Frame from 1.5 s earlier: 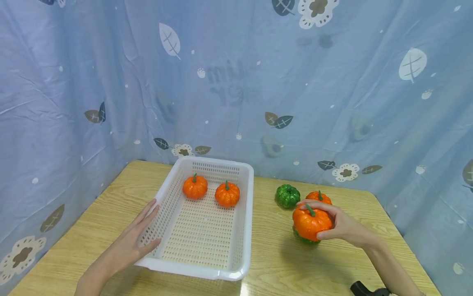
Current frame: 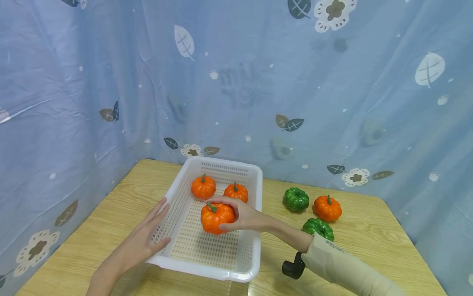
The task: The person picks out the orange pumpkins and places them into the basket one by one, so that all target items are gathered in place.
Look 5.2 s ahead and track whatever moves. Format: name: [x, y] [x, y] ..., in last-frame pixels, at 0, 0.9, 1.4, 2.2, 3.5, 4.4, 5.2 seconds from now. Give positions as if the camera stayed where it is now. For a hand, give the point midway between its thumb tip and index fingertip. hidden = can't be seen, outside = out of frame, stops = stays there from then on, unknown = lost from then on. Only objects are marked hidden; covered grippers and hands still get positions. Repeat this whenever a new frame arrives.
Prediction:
orange toy pumpkin: [217, 219] [192, 225] [191, 232] [188, 236] [183, 239] stops
right hand: [212, 215] [190, 221] [188, 230] [187, 237] [188, 237] [217, 221] [310, 208]

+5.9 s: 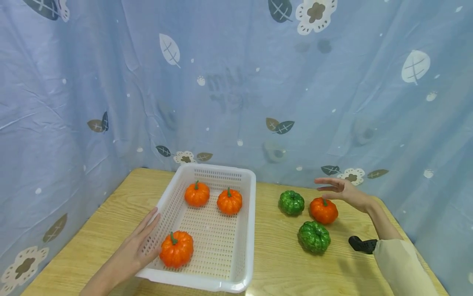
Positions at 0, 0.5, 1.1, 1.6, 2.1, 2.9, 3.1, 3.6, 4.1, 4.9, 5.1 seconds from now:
orange toy pumpkin: [323, 211] [323, 211] [323, 211] [325, 216] [324, 216] [329, 213] [328, 214] [317, 217] [297, 221] [251, 221] [240, 224]
right hand: [322, 189] [325, 198] [326, 203] [321, 210] [321, 211] [326, 208] [324, 209] [314, 211] [294, 216] [246, 222] [236, 224]

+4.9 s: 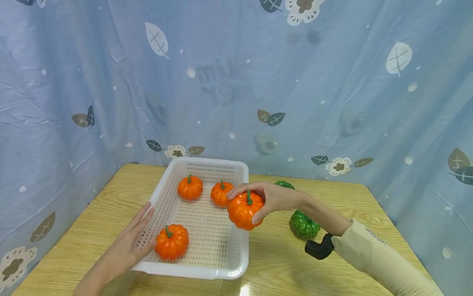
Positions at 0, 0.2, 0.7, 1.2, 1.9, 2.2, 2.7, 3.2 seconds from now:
orange toy pumpkin: [246, 210] [236, 214] [218, 221] [214, 231] [212, 236] [212, 240] [214, 242] [217, 242]
right hand: [241, 212] [231, 215] [213, 223] [209, 232] [208, 240] [209, 246] [210, 245] [214, 240]

